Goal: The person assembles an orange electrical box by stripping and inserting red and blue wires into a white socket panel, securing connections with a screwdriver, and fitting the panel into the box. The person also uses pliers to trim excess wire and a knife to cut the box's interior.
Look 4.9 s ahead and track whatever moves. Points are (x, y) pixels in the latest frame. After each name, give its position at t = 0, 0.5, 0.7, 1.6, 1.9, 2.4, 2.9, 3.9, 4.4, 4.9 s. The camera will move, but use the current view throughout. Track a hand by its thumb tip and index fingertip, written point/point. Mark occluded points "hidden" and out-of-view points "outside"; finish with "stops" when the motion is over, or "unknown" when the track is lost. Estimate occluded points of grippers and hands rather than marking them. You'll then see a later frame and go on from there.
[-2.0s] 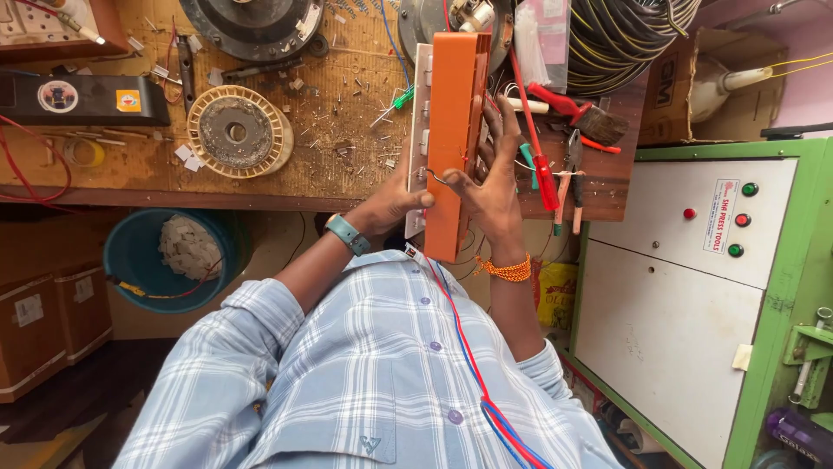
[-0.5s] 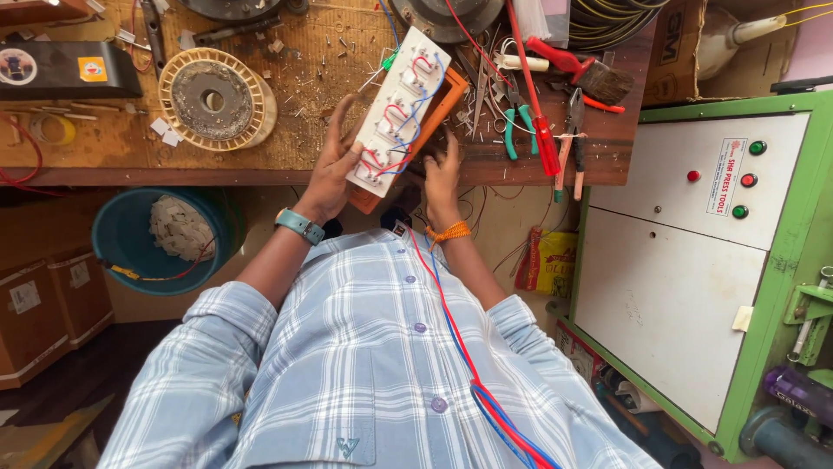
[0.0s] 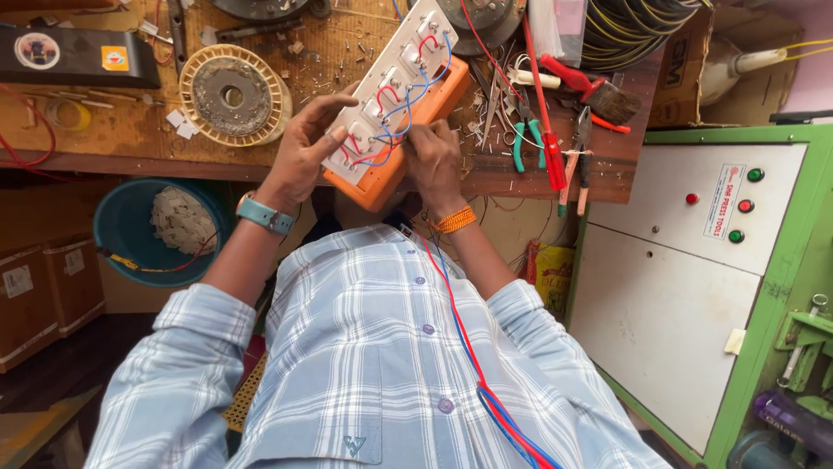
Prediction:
orange plastic electrical box: (410, 130) (416, 114) stops
white socket panel: (389, 91) (394, 118) (377, 125) (404, 98) (412, 107) (412, 107) (381, 101) (386, 110) stops
green screwdriver: (373, 14) (373, 14) (373, 14) (373, 14) (373, 14) (373, 14) (427, 93) (372, 143) (354, 141) (357, 140)
left hand: (346, 135)/(354, 107) (352, 162)/(360, 138) (343, 168)/(350, 147) (395, 184)/(373, 109) (376, 182)/(380, 113) (372, 160)/(363, 93) (336, 138)/(326, 121) (347, 141)/(347, 133) stops
right hand: (399, 138)/(405, 132) (446, 156)/(442, 156) (434, 154)/(431, 152) (507, 97)/(504, 91) (427, 5)/outside outside (417, 93)/(446, 57) (361, 145)/(369, 128) (351, 143)/(344, 125) (355, 145)/(339, 107)

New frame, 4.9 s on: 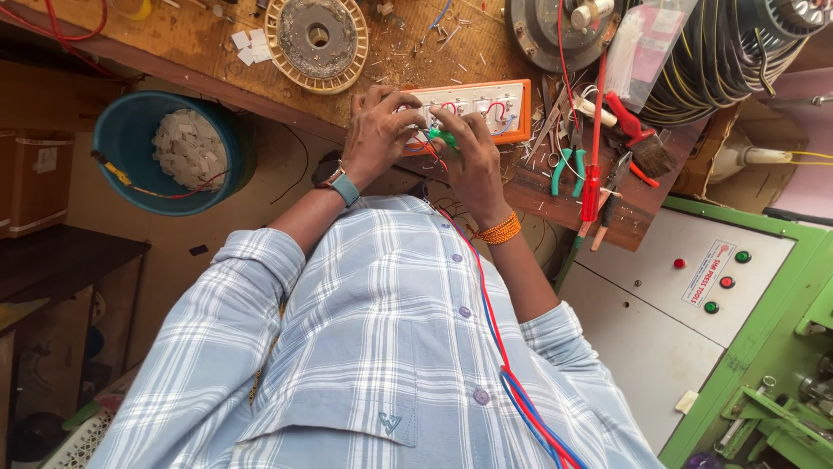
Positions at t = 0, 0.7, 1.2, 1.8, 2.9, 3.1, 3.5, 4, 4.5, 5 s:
white socket panel: (452, 113) (457, 111) (473, 110) (479, 112) (492, 115) (484, 113) (491, 108) (471, 107) (456, 102) (442, 97)
green screwdriver: (440, 135) (521, 135) (501, 133) (480, 131) (566, 111) (582, 184) (510, 178) (452, 156) (426, 151) (391, 128)
short red wire: (435, 155) (435, 155) (426, 149) hidden (460, 151) stops
left hand: (413, 133)/(419, 126) (420, 133)/(421, 123) (440, 134)/(435, 118) (441, 141)/(455, 131) (459, 140)/(456, 126) (451, 139)/(445, 104) (427, 146)/(433, 125) (412, 141)/(412, 122) (397, 134)/(393, 117) (384, 128)/(378, 111)
right hand: (435, 140)/(438, 98) (540, 133)/(545, 106) (450, 154)/(460, 146) (479, 126)/(483, 133) (608, 49)/(602, 35) (640, 129)/(614, 125) (543, 155)/(516, 157) (443, 153)/(452, 148) (415, 148)/(427, 144) (383, 128)/(409, 140)

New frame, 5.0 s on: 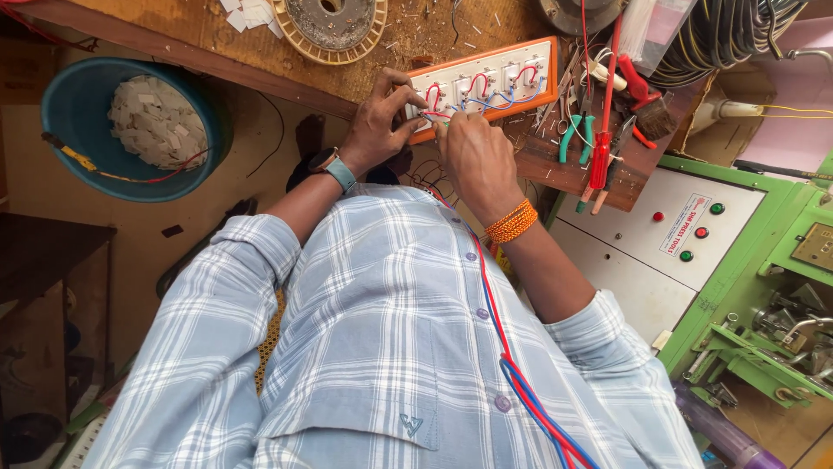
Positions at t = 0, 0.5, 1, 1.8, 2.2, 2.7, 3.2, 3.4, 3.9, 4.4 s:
white socket panel: (478, 85) (459, 76) (465, 72) (543, 110) (567, 123) (572, 124) (571, 123) (578, 123) (578, 120) (558, 119)
green screwdriver: (439, 126) (415, 113) (477, 130) (669, 118) (655, 134) (647, 131) (649, 133) (665, 133) (648, 134) (631, 134)
short red wire: (466, 126) (466, 126) (466, 126) (466, 126) (466, 126) (466, 126) (466, 126) (466, 126) (452, 111) (517, 76)
left hand: (423, 123)/(419, 106) (408, 113)/(403, 91) (404, 103)/(413, 93) (500, 140)/(503, 137) (528, 155)/(532, 149) (531, 154)/(533, 149) (539, 141)/(530, 148) (546, 149)/(536, 150) (557, 167)/(557, 120) (516, 162)/(532, 112)
right hand: (435, 129)/(460, 140) (416, 127)/(435, 114) (483, 117)/(493, 130) (659, 106)/(657, 104) (630, 135)/(645, 107) (630, 129)/(632, 117) (633, 129)/(634, 117) (649, 130)/(649, 119) (568, 167)/(575, 151) (615, 133)/(619, 124)

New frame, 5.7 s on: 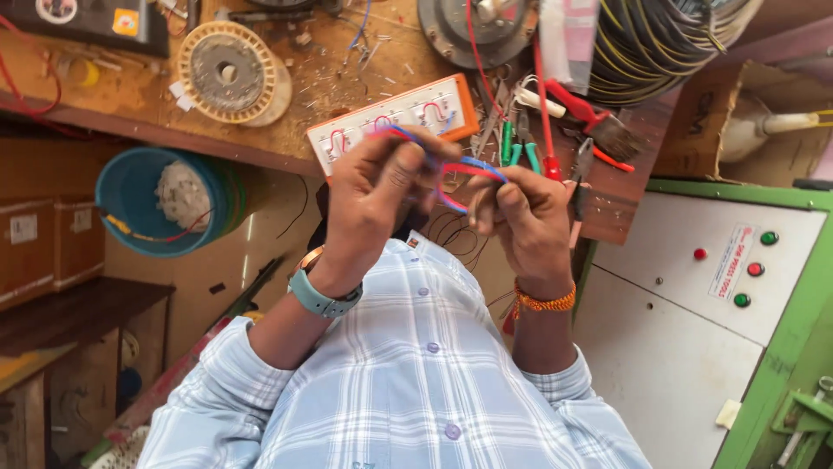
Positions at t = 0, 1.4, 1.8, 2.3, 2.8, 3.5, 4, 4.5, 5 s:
white socket panel: (388, 125) (388, 125) (388, 125) (388, 125) (373, 137) (269, 71) (217, 59) (208, 52) (199, 43)
long red and blue wires: (456, 169) (463, 225) (466, 196) (490, 226) (577, 257) (573, 246) (591, 254) (594, 245) (596, 260)
left hand: (417, 153)/(440, 143) (443, 222)/(451, 216) (379, 182)/(405, 187) (459, 238)/(464, 234) (359, 134)/(354, 106) (225, 61)/(222, 49) (186, 32)/(185, 21) unknown
right hand: (517, 184)/(474, 184) (458, 279)/(460, 275) (539, 245)/(519, 235) (463, 230)/(462, 214) (581, 255)/(572, 260) (573, 250)/(570, 243) (579, 244)/(585, 238) (567, 226)/(573, 220) (562, 225)/(570, 221)

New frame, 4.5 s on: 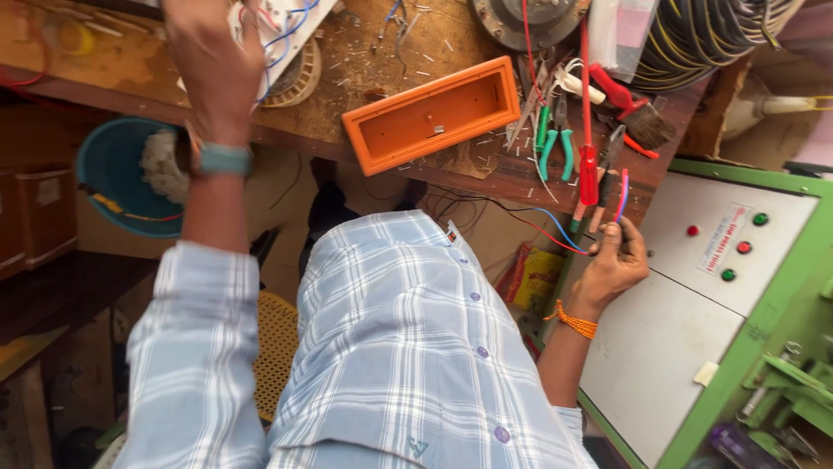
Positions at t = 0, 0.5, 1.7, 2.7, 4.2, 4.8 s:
orange plastic electrical box: (431, 116) (435, 116) (465, 138) (442, 136) (415, 84) (414, 85)
long red and blue wires: (612, 231) (614, 239) (491, 212) (467, 207) (522, 194) (505, 323)
right hand: (613, 224)/(617, 217) (615, 226)/(620, 221) (507, 225)/(514, 221) (486, 218)/(495, 214) (528, 204)/(523, 203) (616, 446)/(607, 435)

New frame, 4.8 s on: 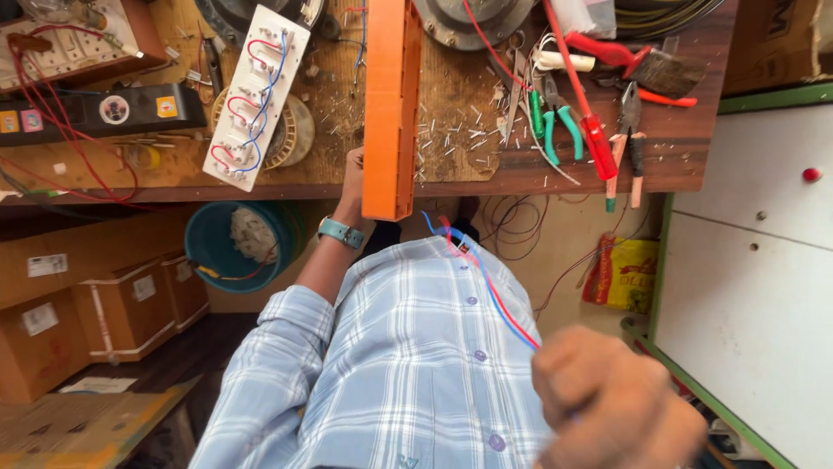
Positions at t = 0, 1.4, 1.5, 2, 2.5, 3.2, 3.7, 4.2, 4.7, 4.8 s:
orange plastic electrical box: (389, 104) (418, 110) (397, 110) (371, 128) (367, 143) (423, 142) (435, 142) (436, 130) (433, 147) (430, 145)
long red and blue wires: (514, 323) (515, 354) stops
metal scissors: (514, 98) (514, 98) (514, 98) (514, 98) (496, 89) (570, 149) (512, 190) (519, 202) (428, 173) (424, 173)
left hand: (399, 149)/(406, 148) (419, 167)/(395, 130) (418, 163)/(405, 129) (375, 168)/(374, 143) (370, 172)/(371, 147) (430, 155)/(427, 120) (443, 151)/(434, 118) (438, 151)/(445, 124) (441, 165)/(449, 150) (439, 164)/(448, 150)
right hand: (592, 457)/(600, 444) (418, 189)/(448, 127) (417, 188)/(436, 130) (503, 102)/(517, 70) (511, 106)/(527, 44) (611, 93)/(578, 90) (546, 142)/(520, 141) (554, 175)/(532, 167) (475, 208)/(479, 182) (472, 209)/(475, 183)

